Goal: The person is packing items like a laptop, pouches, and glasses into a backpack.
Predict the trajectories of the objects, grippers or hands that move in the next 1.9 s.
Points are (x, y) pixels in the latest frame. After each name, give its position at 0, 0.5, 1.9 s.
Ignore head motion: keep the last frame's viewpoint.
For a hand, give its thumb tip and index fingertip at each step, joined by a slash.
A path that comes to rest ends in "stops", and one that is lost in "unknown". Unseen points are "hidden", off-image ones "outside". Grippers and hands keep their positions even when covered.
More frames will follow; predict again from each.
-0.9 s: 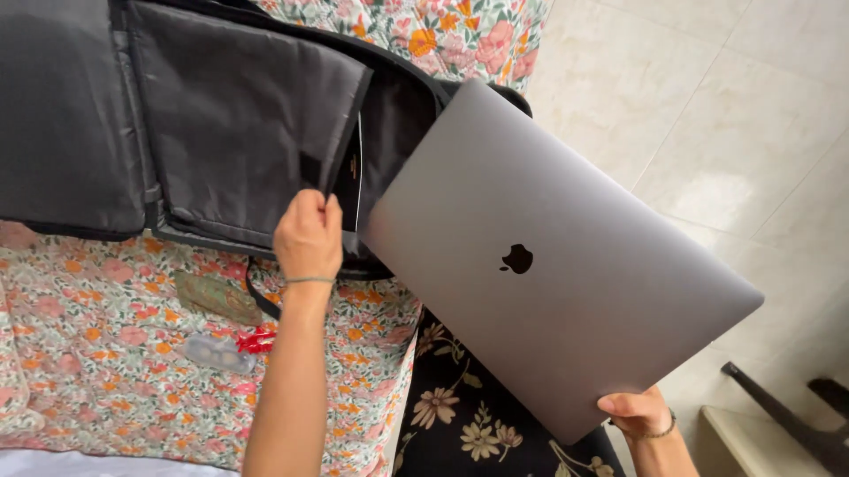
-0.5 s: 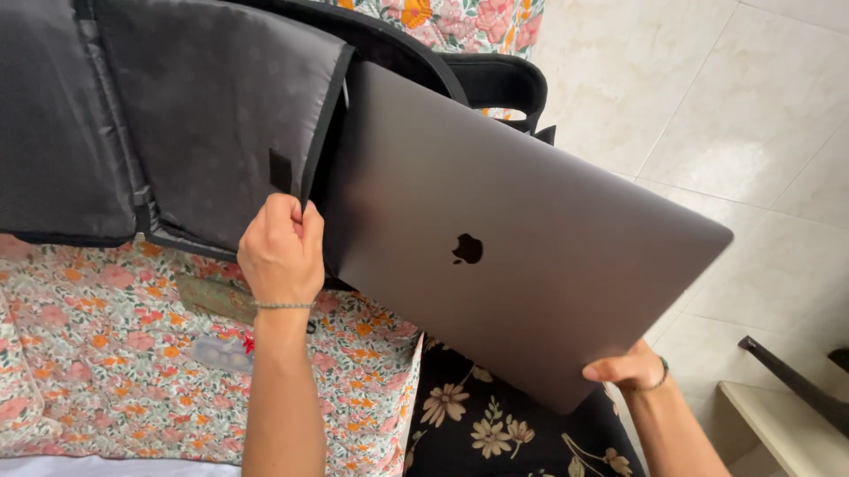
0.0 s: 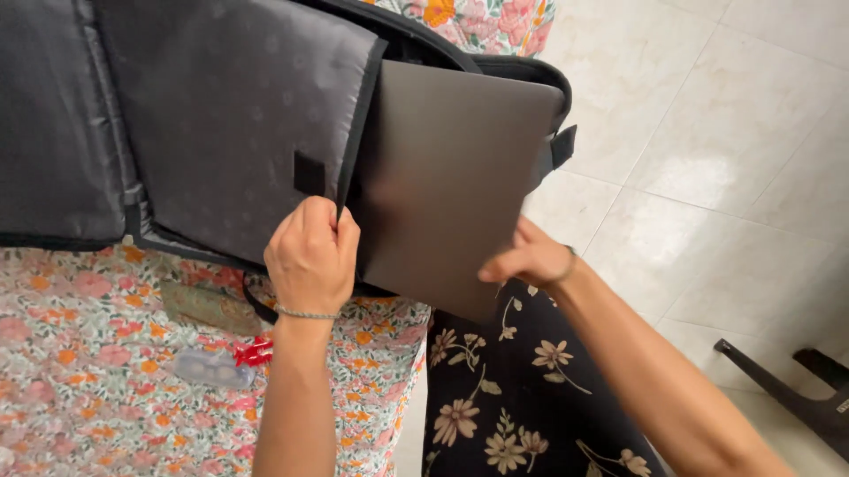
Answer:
gray Apple laptop: (444, 186) (403, 145) (404, 167)
left hand: (345, 208)/(330, 225) (343, 200)/(328, 208) (432, 296)/(413, 271)
right hand: (492, 276)/(460, 209) (399, 217)/(381, 189) (509, 264)/(501, 254)

